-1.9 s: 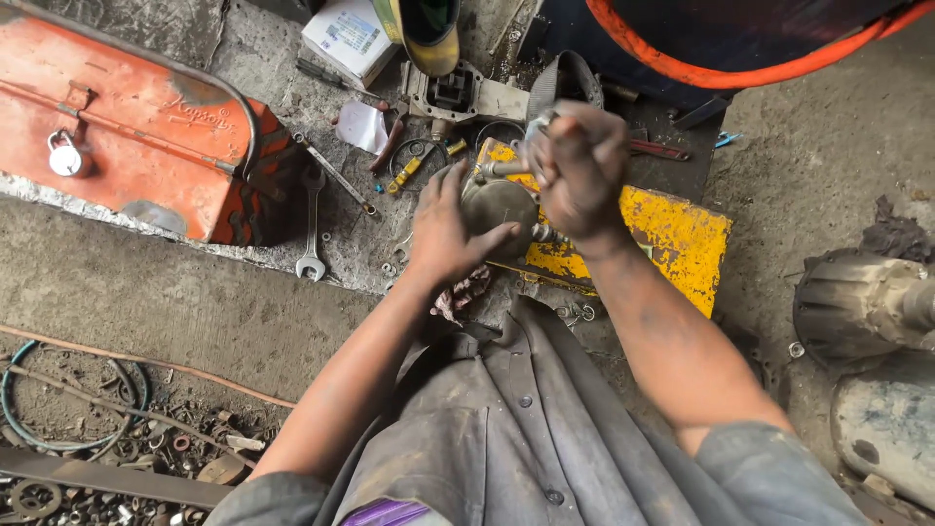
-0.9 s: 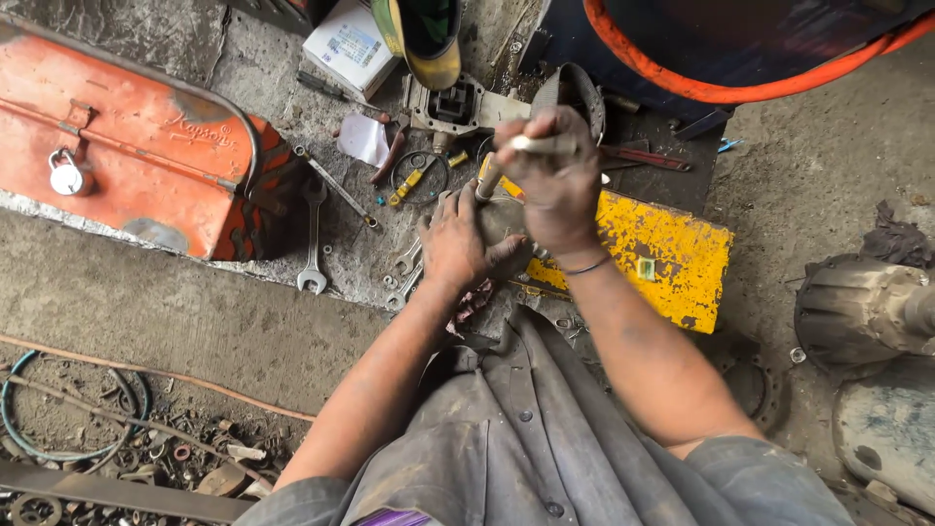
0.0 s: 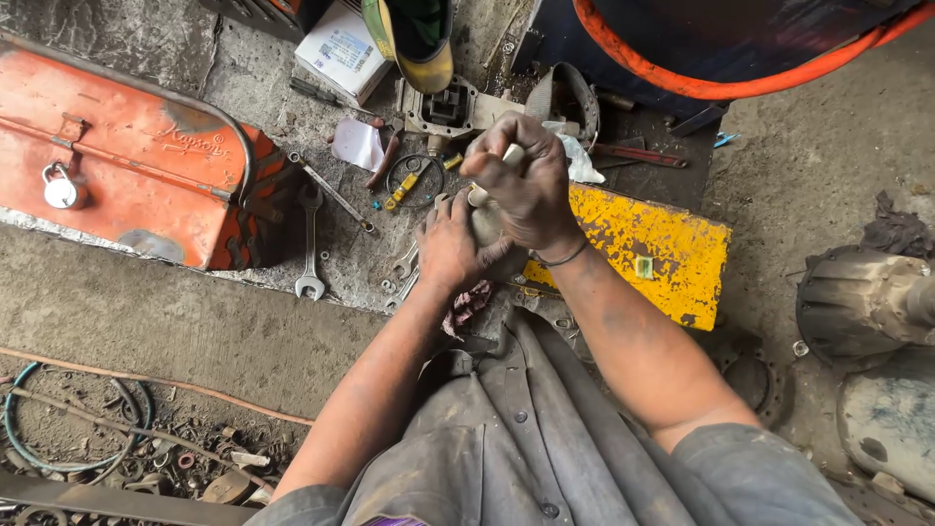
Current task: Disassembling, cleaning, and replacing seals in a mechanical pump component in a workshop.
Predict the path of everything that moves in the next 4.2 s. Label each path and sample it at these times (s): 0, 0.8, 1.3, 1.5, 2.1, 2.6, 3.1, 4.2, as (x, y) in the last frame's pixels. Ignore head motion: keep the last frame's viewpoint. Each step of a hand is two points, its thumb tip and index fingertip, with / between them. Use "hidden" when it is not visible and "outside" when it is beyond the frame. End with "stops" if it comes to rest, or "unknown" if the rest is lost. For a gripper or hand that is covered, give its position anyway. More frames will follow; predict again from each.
L-shaped metal socket wrench: (500, 169) (512, 163) (513, 183) (509, 161) (508, 165) (507, 167) (470, 190) (508, 170)
right hand: (488, 149)/(498, 155) (503, 78)/(489, 85) (517, 153)/(521, 142) (499, 149)/(470, 152) (444, 123)/(431, 100) (526, 77)/(510, 80) (467, 176)/(490, 142) (512, 147)/(509, 133)

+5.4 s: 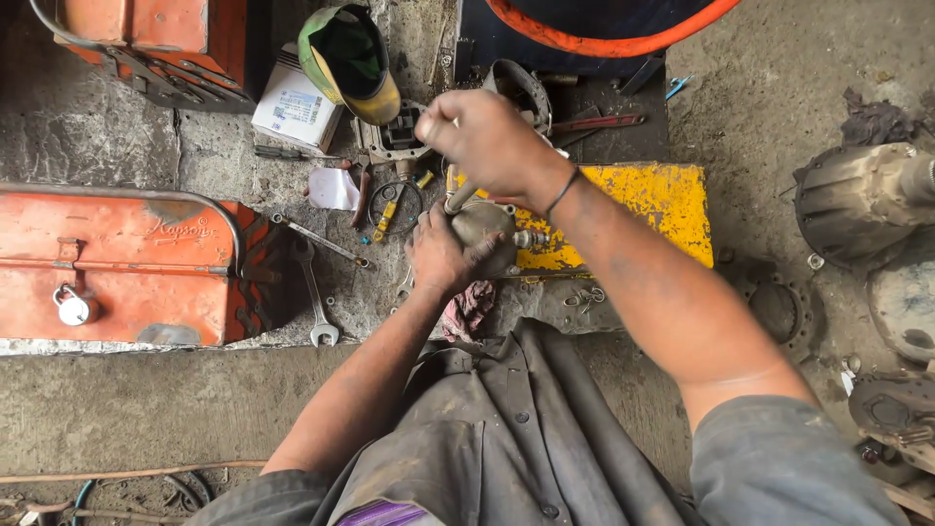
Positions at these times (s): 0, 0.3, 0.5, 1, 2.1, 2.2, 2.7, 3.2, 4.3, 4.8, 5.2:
L-shaped metal socket wrench: (465, 191) (467, 170) (470, 176) (469, 158) (462, 162) (461, 157) (462, 171) (460, 196) hidden (469, 158) (477, 144)
round grey metal pump housing: (481, 234) (475, 239) (474, 239) (472, 239) (473, 254) (472, 244) (475, 241) (479, 239) (476, 254) (470, 238) (466, 243)
left hand: (501, 240)/(441, 199) (490, 246)/(438, 200) (497, 241)/(438, 200) (494, 241)/(445, 204) (481, 253)/(436, 200) (492, 251)/(440, 202) (483, 248)/(444, 211) (502, 242)/(446, 207) (492, 256)/(436, 212) (495, 242)/(438, 200) (490, 245)/(440, 204)
right hand: (427, 125)/(432, 132) (455, 154)/(462, 134) (459, 151)/(464, 139) (446, 180)/(450, 168) (464, 105)/(457, 124) (456, 125)/(454, 115) (421, 158)/(451, 156) (422, 111)/(453, 133) (422, 133)/(443, 130) (482, 83)/(477, 101) (447, 130)/(482, 140)

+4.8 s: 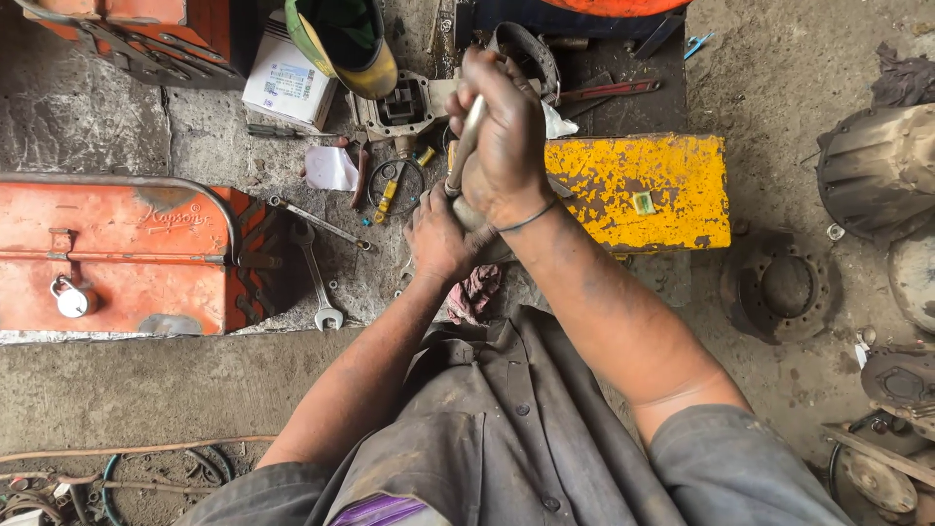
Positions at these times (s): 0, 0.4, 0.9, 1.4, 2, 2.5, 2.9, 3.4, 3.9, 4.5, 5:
L-shaped metal socket wrench: (466, 143) (473, 128) (453, 127) (467, 144) (462, 150) (425, 123) (458, 173) (464, 144) (458, 154) (445, 189) (437, 142)
left hand: (500, 225)/(438, 182) (495, 229)/(441, 186) (502, 222)/(445, 186) (503, 223)/(439, 183) (499, 228)/(440, 184) (500, 231)/(439, 190) (499, 227)/(442, 185) (500, 230)/(440, 186) (502, 224)/(448, 187) (488, 234)/(456, 201) (491, 233)/(450, 198)
right hand: (477, 57)/(472, 79) (439, 114)/(479, 124) (452, 105)/(464, 110) (467, 71)/(462, 77) (452, 126)/(483, 125) (408, 117)/(436, 83) (446, 80)/(442, 106) (448, 152)/(466, 131) (448, 158)/(479, 139) (417, 216)/(435, 154) (388, 151)/(429, 147)

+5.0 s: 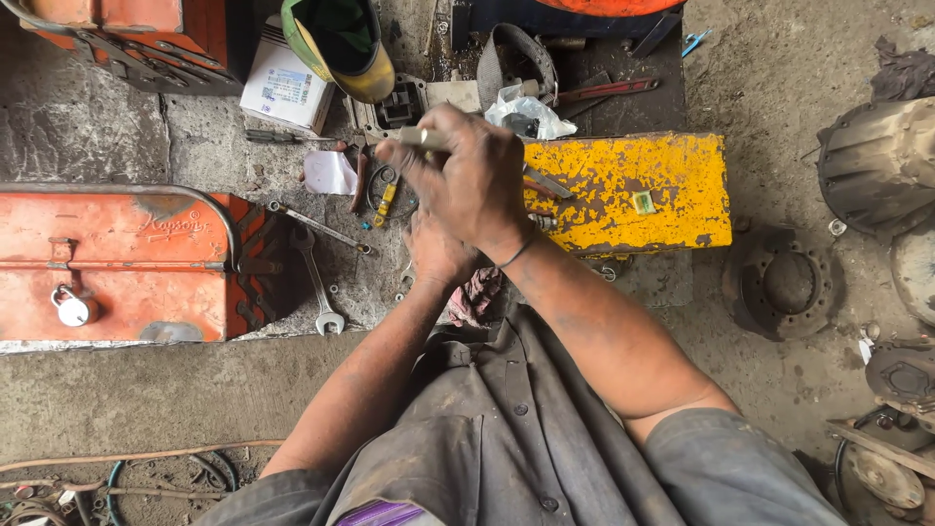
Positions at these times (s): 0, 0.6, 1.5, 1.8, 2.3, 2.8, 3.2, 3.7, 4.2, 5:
L-shaped metal socket wrench: (428, 142) (458, 140) (565, 231) (535, 254) (597, 256) (577, 269) (564, 289) (569, 237) (596, 238) (595, 233)
round grey metal pump housing: hidden hidden (481, 217) (493, 225) (500, 241) stops
left hand: (488, 232)/(446, 198) (495, 227)/(436, 187) (501, 221)/(431, 182) (509, 222)/(473, 169) (519, 272)/(533, 238) (521, 271)/(533, 244) (539, 272)/(542, 233) (536, 269)/(534, 235) (537, 272)/(541, 234) (533, 264)/(538, 230)
right hand: (379, 152)/(420, 148) (416, 112)/(432, 123) (530, 235)/(547, 238) (536, 183)/(535, 175) (656, 213)/(668, 216) (584, 281)/(613, 278) (543, 267)/(546, 263) (595, 175)/(592, 171) (604, 233)/(641, 239) (641, 189)/(637, 187)

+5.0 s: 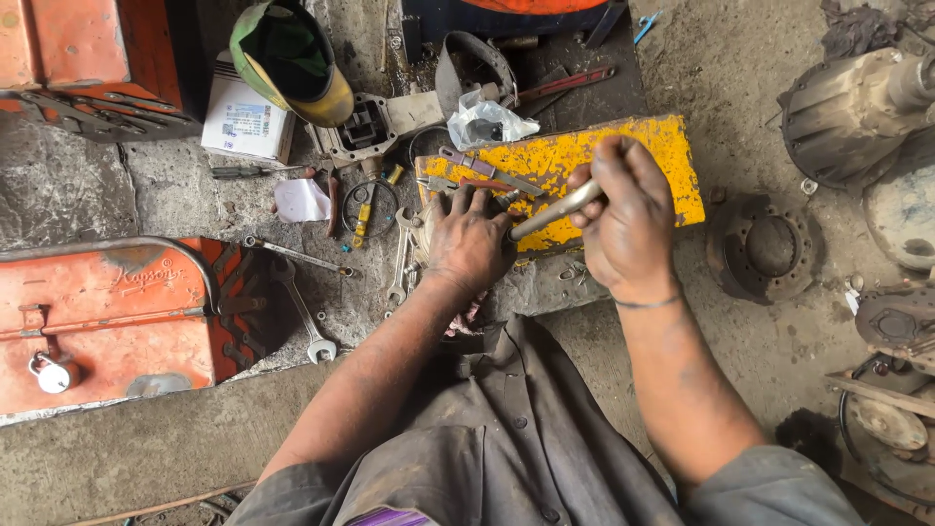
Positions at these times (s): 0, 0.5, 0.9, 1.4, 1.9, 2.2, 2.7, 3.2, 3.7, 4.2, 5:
L-shaped metal socket wrench: (564, 206) (547, 203) (530, 224) (558, 204) (538, 228) (564, 218) (547, 202) (535, 207) (531, 227) (555, 205) (505, 209)
round grey metal pump housing: (479, 226) (483, 226) (481, 226) (482, 224) (483, 222) (481, 223) (479, 224) (478, 223) (475, 224) (478, 221) (456, 217)
left hand: (514, 250)/(514, 215) (515, 251)/(514, 217) (515, 248)/(511, 216) (516, 248)/(514, 216) (517, 249)/(513, 214) (518, 245)/(514, 214) (513, 246)/(512, 215) (515, 242)/(511, 212) (519, 250)/(514, 210) (520, 245)/(509, 212) (501, 235)/(492, 210)
right hand: (600, 155)/(596, 154) (561, 193)/(589, 211) (544, 178)/(555, 170) (580, 191)/(605, 186) (555, 158)/(574, 144) (619, 163)/(618, 154) (557, 199)/(587, 215) (561, 225)/(553, 208) (522, 193)/(528, 163) (588, 191)/(595, 189) (523, 217)/(539, 178)

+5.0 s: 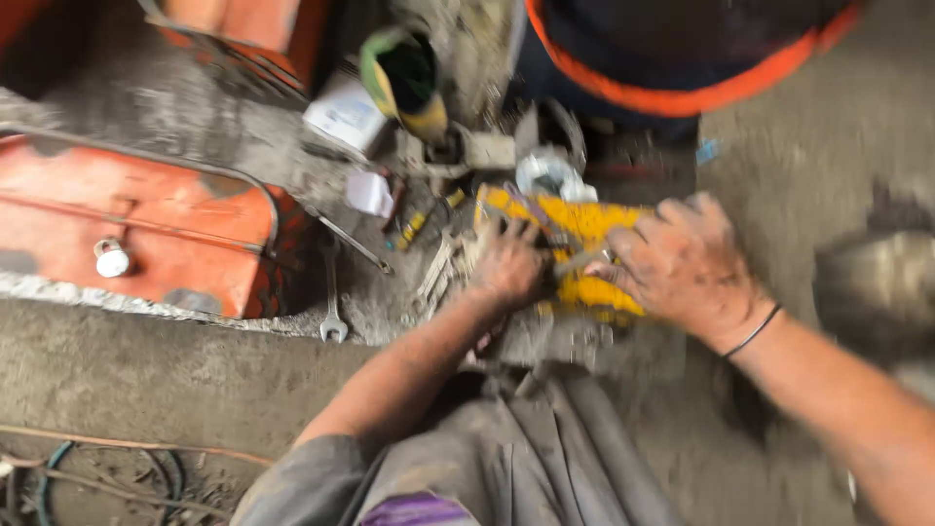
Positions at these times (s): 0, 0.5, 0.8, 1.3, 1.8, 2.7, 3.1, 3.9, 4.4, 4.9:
L-shaped metal socket wrench: (584, 260) (595, 224) (593, 208) (590, 190) (585, 177) (555, 223) (557, 264) (532, 259) (524, 261) (547, 265)
round grey metal pump housing: (519, 256) (479, 255) (466, 252) (464, 253) (460, 251) (448, 254) (462, 270) stops
left hand: (553, 286)/(550, 263) (531, 279)/(536, 259) (530, 277)/(531, 258) (531, 271)/(530, 251) (523, 266)/(521, 247) (510, 269)/(508, 258) (510, 288)/(511, 266) (500, 280)/(501, 264) stops
right hand: (598, 272)/(622, 245) (616, 164)/(598, 162) unknown

